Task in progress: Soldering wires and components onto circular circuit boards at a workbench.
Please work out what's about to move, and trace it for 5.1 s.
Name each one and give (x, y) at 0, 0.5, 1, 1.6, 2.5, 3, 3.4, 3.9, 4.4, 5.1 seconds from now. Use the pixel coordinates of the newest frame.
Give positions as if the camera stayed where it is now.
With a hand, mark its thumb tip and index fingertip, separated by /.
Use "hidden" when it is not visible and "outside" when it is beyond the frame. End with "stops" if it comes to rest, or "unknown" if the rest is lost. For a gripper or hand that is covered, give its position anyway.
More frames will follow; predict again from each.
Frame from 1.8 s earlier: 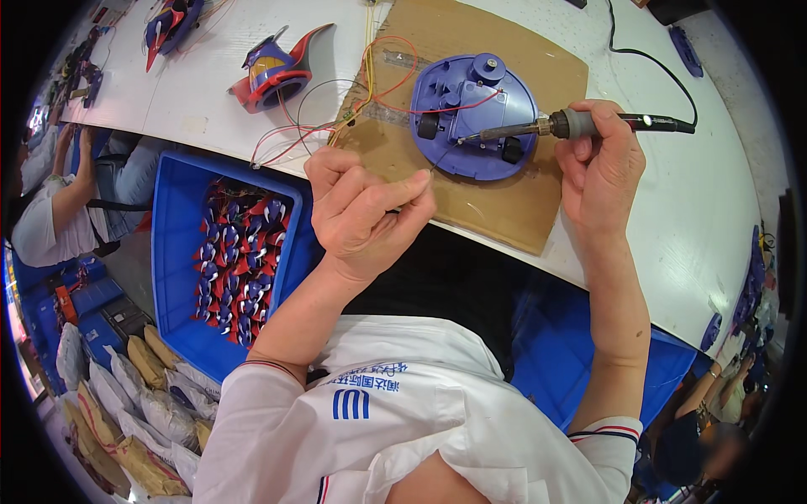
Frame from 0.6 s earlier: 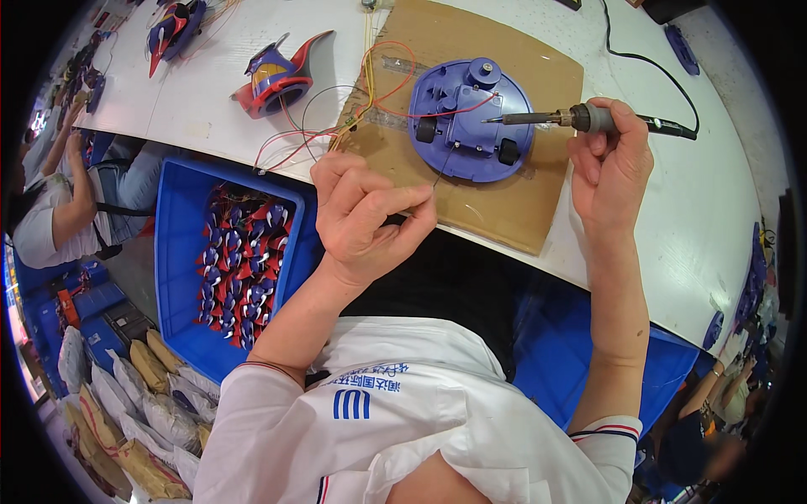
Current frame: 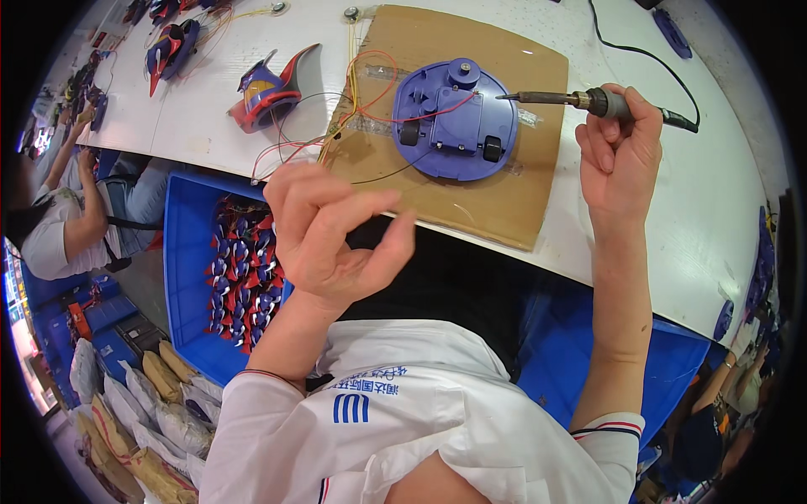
soldering iron with grey grip: (603, 103) (635, 107) (631, 107) (624, 106) (565, 37) (564, 46) (575, 59) (570, 63) (586, 65) (607, 70)
round purple toy base: (455, 120) (472, 119) (341, 58) (321, 66) hidden hidden hidden hidden hidden hidden
red and purple wired toy shell: (269, 96) (269, 96) (251, 90) (231, 85) hidden hidden hidden hidden hidden hidden
round purple toy base: (672, 33) (672, 33) (672, 33) (672, 33) (672, 33) (672, 33) (666, 16) (659, 46) (688, 165) (536, 133)
left hand: (402, 216)/(392, 192) (504, 166)/(497, 85) (289, 49)/(281, 44) (269, 86)/(210, 74) (277, 8)/outside unknown
right hand: (630, 97)/(603, 88) (662, 109)/(645, 101) (654, 101)/(635, 95) (645, 99)/(624, 94) (562, 33)/(547, 41) (560, 40)/(543, 58) (570, 50)/(555, 59) (562, 53)/(547, 68) (556, 54)/(545, 63) (615, 65)/(595, 76)

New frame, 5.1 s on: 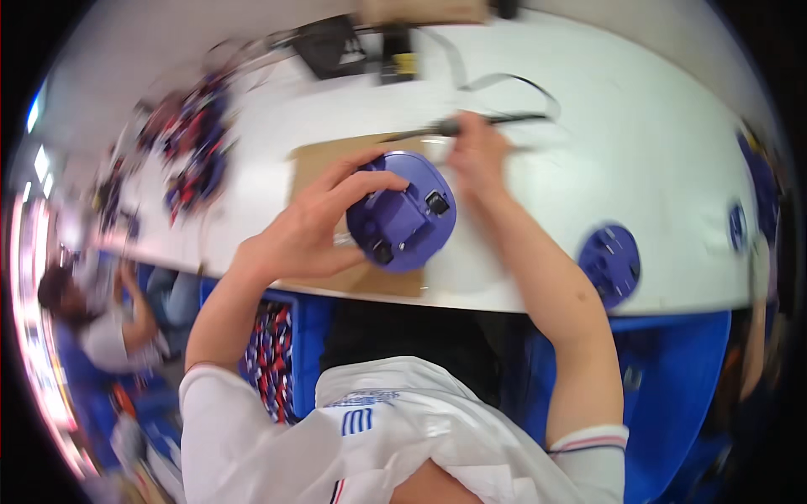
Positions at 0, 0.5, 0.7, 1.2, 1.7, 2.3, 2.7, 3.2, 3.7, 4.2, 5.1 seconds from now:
soldering iron with grey grip: (460, 126) (490, 95) hidden hidden hidden (512, 101) (507, 119) (469, 120) (489, 119) (483, 114) (513, 96)
round purple toy base: (401, 210) (382, 161) (384, 159) (375, 140) (374, 150) (349, 192) (345, 200) (334, 198) stops
round purple toy base: (609, 265) (609, 265) (609, 265) (609, 265) (609, 265) (609, 265) (609, 265) (605, 242) (550, 161) stops
left hand: (363, 240)/(403, 186) (403, 203)/(326, 169) (390, 197)/(336, 170) (387, 187)/(348, 146) (384, 181)/(351, 153) (348, 219)/(324, 187) (336, 236)/(334, 197) (587, 298)/(613, 275) (411, 236)/(386, 155) (351, 212)/(280, 165) (220, 314)/(218, 314)
right hand: (464, 118)/(453, 137) (505, 83)/(511, 99) (466, 71)/(470, 76) (399, 99)/(403, 105) (312, 163)/(315, 171) (513, 92)/(503, 101) (516, 106)/(506, 114) (483, 111)/(473, 118) (502, 109)/(489, 114) (495, 105)/(484, 112) (517, 97)/(508, 102)

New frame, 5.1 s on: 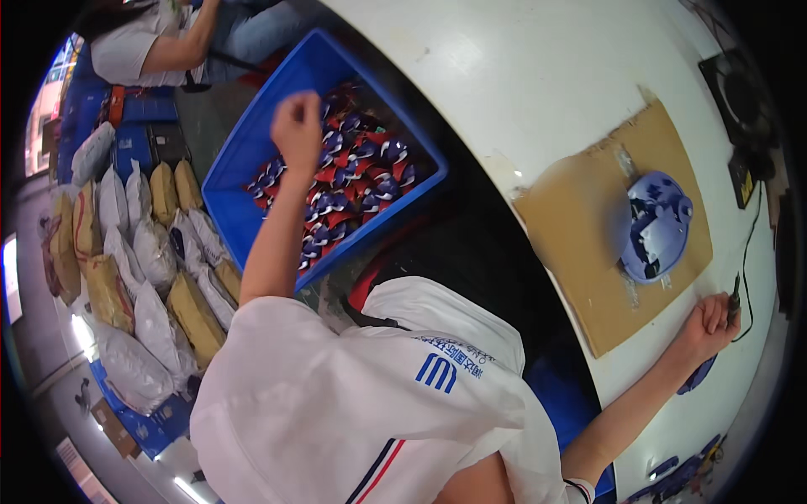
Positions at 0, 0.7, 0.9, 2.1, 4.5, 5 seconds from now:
red and purple wired toy shell: hidden (283, 125) (267, 56) outside stops
left hand: (314, 101)/(310, 98) (253, 136)/(306, 109) (192, 87)/(295, 15) (679, 49)/(686, 50) (643, 223)/(649, 223) unknown

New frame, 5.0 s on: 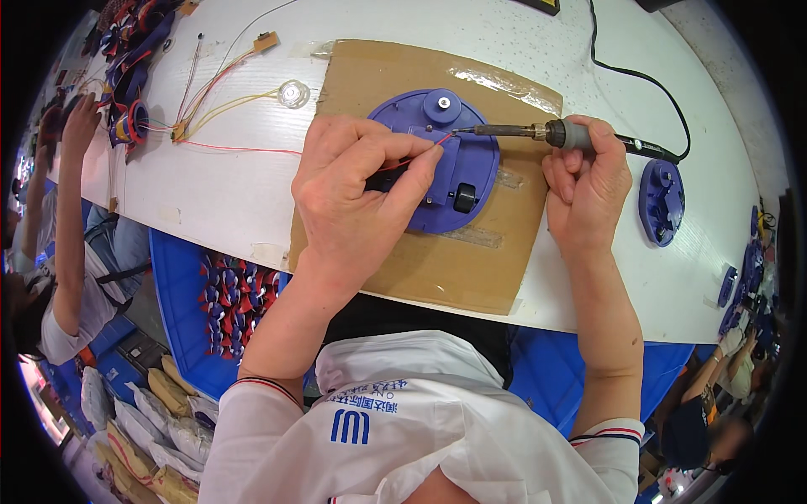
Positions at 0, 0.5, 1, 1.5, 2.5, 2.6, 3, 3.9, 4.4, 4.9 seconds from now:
soldering iron with grey grip: hidden hidden (575, 130) (579, 136) (540, 173) (543, 171) (541, 176) (540, 175) (552, 170) (616, 149)

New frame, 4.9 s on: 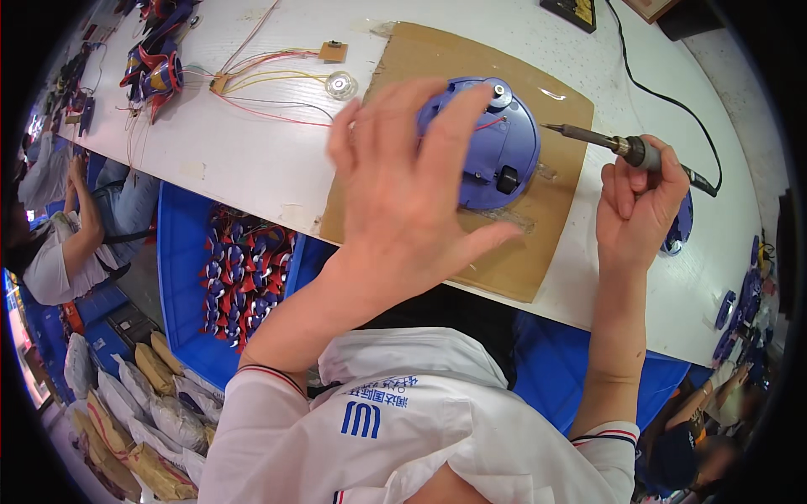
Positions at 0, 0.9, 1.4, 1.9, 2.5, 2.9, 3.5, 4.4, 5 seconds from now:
soldering iron with grey grip: (638, 151) (636, 151) (634, 148) (637, 128) (739, 176) (647, 128) (648, 131) (644, 128) (633, 129)
round purple toy base: (485, 145) (485, 145) (261, 55) hidden hidden hidden hidden hidden hidden
round purple toy base: (680, 224) (680, 224) (680, 224) (680, 224) (652, 230) (502, 176) (469, 167) stops
red and purple wired toy shell: (159, 78) (159, 72) (265, 38) hidden hidden hidden hidden hidden hidden
red and purple wired toy shell: hidden hidden hidden hidden hidden hidden hidden (217, 211) (86, 143)
left hand: (484, 187)/(487, 107) (189, 57)/(154, 69) (321, 65)/(266, 13) outside (631, 262)/(654, 208) (480, 228)/(511, 115) (199, 169)/(209, 158) (224, 224)/(210, 220) unknown
right hand: (665, 151)/(638, 134) (660, 147)/(640, 134) (656, 146)/(635, 135) (656, 120)/(641, 116) (747, 177)/(740, 176) (663, 132)/(653, 133) (655, 134)/(647, 139) (659, 130)/(648, 133) (646, 128)/(630, 123)

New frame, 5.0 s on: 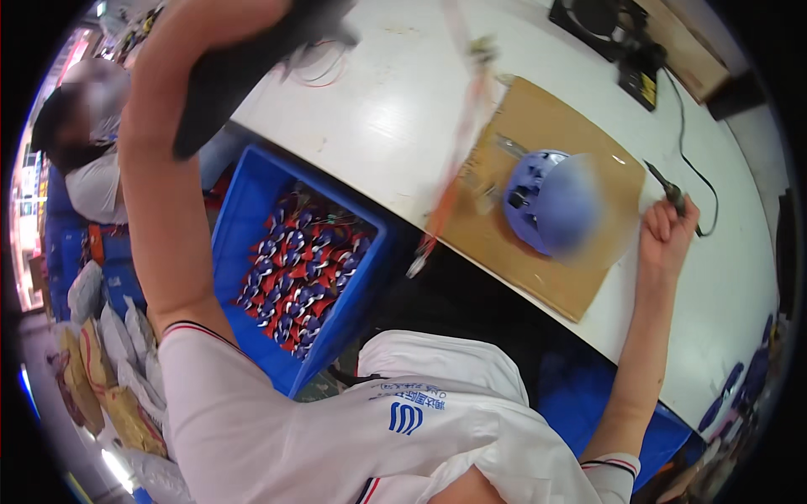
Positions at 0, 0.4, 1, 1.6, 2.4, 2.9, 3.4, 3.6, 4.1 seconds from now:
soldering iron with grey grip: (675, 197) (670, 193) (672, 196) (631, 216) (620, 218) (623, 218) (626, 217) (630, 215) (649, 212)
red and purple wired toy shell: (258, 57) (352, 72) (363, 78) stops
left hand: (207, 54)/outside (329, 86)/(379, 57) (533, 132)/(554, 136) (496, 181)/(506, 167) (495, 231)/(503, 236) (499, 230)/(504, 237) unknown
right hand: (685, 196)/(673, 191) (682, 196)/(673, 198) (686, 195)/(673, 189) (655, 201)/(638, 196) (643, 201)/(626, 198) unknown

